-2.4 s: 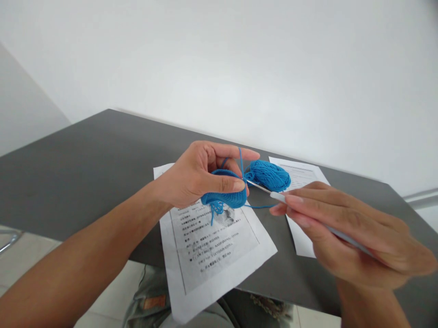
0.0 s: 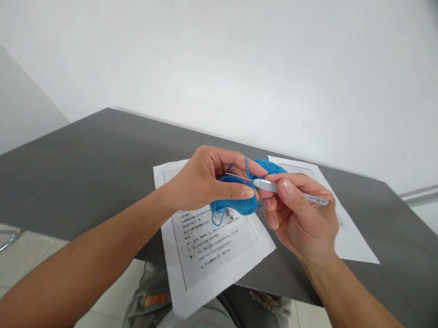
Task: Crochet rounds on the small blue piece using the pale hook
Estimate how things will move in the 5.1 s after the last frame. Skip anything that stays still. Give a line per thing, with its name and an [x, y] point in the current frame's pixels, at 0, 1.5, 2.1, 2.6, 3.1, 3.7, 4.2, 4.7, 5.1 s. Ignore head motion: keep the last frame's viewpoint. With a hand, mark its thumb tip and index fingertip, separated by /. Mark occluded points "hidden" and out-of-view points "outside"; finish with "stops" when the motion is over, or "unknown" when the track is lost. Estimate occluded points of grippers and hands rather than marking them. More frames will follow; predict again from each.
small blue crochet piece: [236, 201] [229, 173] [241, 188] [243, 188] [254, 202] [258, 210] [252, 200] [250, 201] [245, 202]
pale crochet hook: [277, 189] [276, 120] [288, 141] [281, 150] [279, 159] [275, 159] [261, 152] [268, 154] [271, 153]
orange stitch marker: hidden hidden hidden hidden [277, 170] [269, 172] [270, 165] [273, 165] [261, 173]
left hand: [265, 203]/[264, 178] [230, 147]/[232, 114] [238, 161]/[252, 133] [236, 167]/[253, 149] [247, 189]/[251, 194] [256, 191]/[265, 171] [253, 184]/[250, 155] [247, 182]/[252, 155] [247, 181]/[256, 155]

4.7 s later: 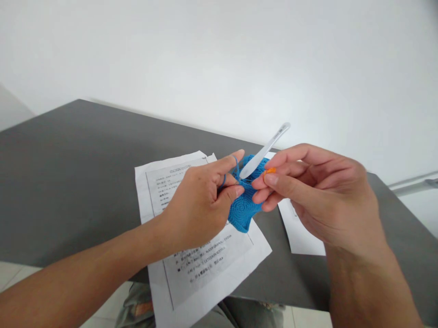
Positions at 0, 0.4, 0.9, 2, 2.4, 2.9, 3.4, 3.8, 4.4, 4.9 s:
small blue crochet piece: [244, 208] [238, 210] [238, 210] [236, 212] [235, 212] [234, 212] [235, 213] [235, 214] stops
pale crochet hook: [263, 153] [267, 152] [275, 155] [286, 160] [293, 171] [297, 178] [299, 182] [300, 186] [303, 188] [300, 177]
orange stitch marker: [270, 171] [255, 180] [256, 183] [258, 188] [255, 192] [251, 194] [250, 197] [250, 199] stops
left hand: [239, 187]/[245, 153] [239, 186]/[250, 154] [237, 185]/[255, 153] [244, 187]/[263, 157] [244, 189]/[269, 182] [244, 190]/[271, 184] [241, 191]/[260, 197] [243, 193]/[237, 207] [245, 193]/[263, 197] [249, 195]/[272, 166]
right hand: [258, 175]/[265, 170] [240, 186]/[254, 185] [246, 187]/[253, 189] [241, 202]/[257, 193] [236, 208]/[253, 202] [239, 211]/[255, 196] [239, 212]/[254, 192] [241, 217]/[251, 192] [244, 218]/[254, 194] [242, 212]/[255, 202]

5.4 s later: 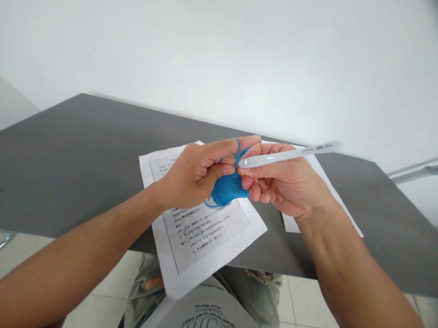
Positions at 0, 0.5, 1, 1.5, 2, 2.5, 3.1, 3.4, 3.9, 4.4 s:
small blue crochet piece: [228, 188] [226, 184] [226, 182] [226, 185] [228, 182] [222, 171] [222, 179] [224, 182] [225, 184] [231, 182]
pale crochet hook: [286, 156] [277, 137] [278, 140] [285, 135] [279, 143] [280, 138] [289, 172] [290, 169] [298, 172] [276, 146]
orange stitch marker: [239, 170] [237, 162] [236, 160] [238, 165] hidden hidden [247, 152] [247, 152] [247, 154] [238, 159]
left hand: [237, 167]/[264, 157] [230, 161]/[251, 136] [231, 158]/[252, 138] [238, 163]/[251, 129] [232, 162]/[251, 131] [221, 150]/[228, 154] [220, 163]/[240, 178] [220, 161]/[239, 178] [230, 165]/[235, 187] [238, 165]/[230, 162]
right hand: [233, 169]/[245, 167] [229, 167]/[247, 165] [226, 159]/[243, 165] [232, 160]/[245, 165] [232, 154]/[247, 159] [238, 147]/[245, 150] [248, 152]/[256, 156] [248, 154]/[255, 155] [253, 164]/[259, 155] [252, 144]/[253, 147]

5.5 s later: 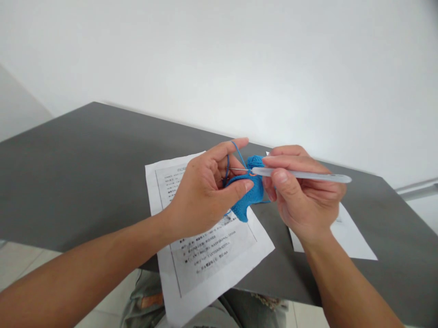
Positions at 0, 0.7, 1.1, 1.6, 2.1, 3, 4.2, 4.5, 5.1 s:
small blue crochet piece: [245, 195] [243, 199] [242, 199] [241, 204] [240, 197] [229, 178] [236, 185] [234, 182] [234, 187]
pale crochet hook: [291, 174] [283, 179] [290, 175] [312, 174] [321, 198] [279, 220] [286, 186] stops
orange stitch marker: [252, 174] [252, 175] [252, 176] [253, 183] [251, 177] [245, 166] [262, 173] [260, 170] [258, 162]
left hand: [258, 187]/[251, 143] [262, 185]/[247, 146] [258, 188]/[246, 143] [254, 190]/[252, 151] [246, 183]/[248, 148] [236, 170]/[243, 144] [259, 181]/[247, 135] [257, 172]/[243, 133] [261, 168]/[244, 139]
right hand: [273, 170]/[268, 164] [255, 175]/[261, 165] [275, 173]/[271, 162] [302, 169]/[290, 170] [277, 192]/[281, 182] [255, 190]/[249, 202] [280, 186]/[275, 172] [268, 188]/[270, 171] [264, 179]/[269, 161]

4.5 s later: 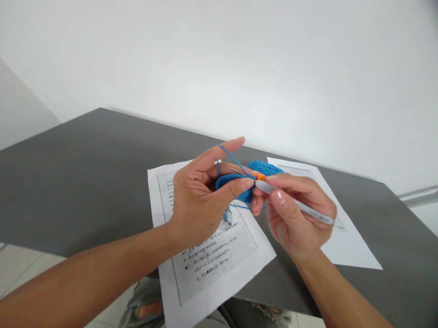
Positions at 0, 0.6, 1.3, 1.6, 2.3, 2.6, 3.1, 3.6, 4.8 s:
small blue crochet piece: [235, 189] [235, 193] [242, 196] [237, 196] [235, 194] [229, 195] [228, 190] [226, 188] [229, 190]
pale crochet hook: [284, 197] [287, 196] [300, 183] [295, 202] [285, 206] [267, 213] [278, 206] [277, 209] [279, 183]
orange stitch marker: [260, 177] [258, 169] [262, 175] [260, 172] [259, 170] [255, 175] [253, 166] [250, 167] [254, 176]
left hand: [257, 179]/[243, 141] [261, 176]/[245, 147] [264, 190]/[253, 150] [262, 182]/[250, 149] [259, 174]/[240, 135] [254, 172]/[244, 139] [252, 171]/[236, 134] [244, 173]/[236, 137] [252, 180]/[254, 143]
right hand: [269, 195]/[270, 178] [264, 186]/[268, 169] [297, 165]/[274, 178] [266, 188]/[265, 179] [260, 196]/[261, 178] [247, 203]/[250, 180] [255, 199]/[260, 184] [260, 200]/[245, 195] [279, 176]/[269, 175]

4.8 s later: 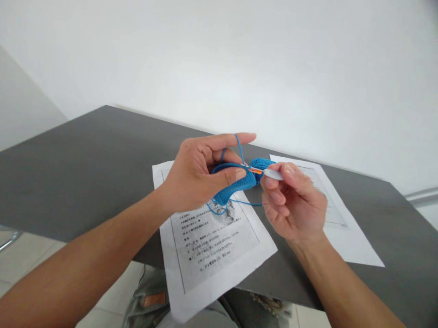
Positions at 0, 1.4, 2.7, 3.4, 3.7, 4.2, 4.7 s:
small blue crochet piece: [232, 184] [228, 188] [220, 192] [221, 197] [223, 197] [231, 195] [237, 189]
pale crochet hook: [281, 177] [290, 196] [305, 203] [316, 200] [305, 187] [277, 185] [280, 178]
orange stitch marker: [256, 170] [253, 170] [244, 185] [248, 194] [250, 190] [255, 183] [257, 173]
left hand: [254, 173]/[256, 138] [257, 174]/[255, 145] [244, 186]/[253, 169] [249, 191]/[256, 180] [252, 188]/[255, 177] [259, 185]/[259, 169] [256, 183]/[254, 171]
right hand: [281, 170]/[272, 169] [261, 193]/[268, 176] [274, 202]/[276, 189] [290, 199]/[289, 184] [302, 179]/[291, 176] [277, 177]/[270, 172] [279, 170]/[272, 166]

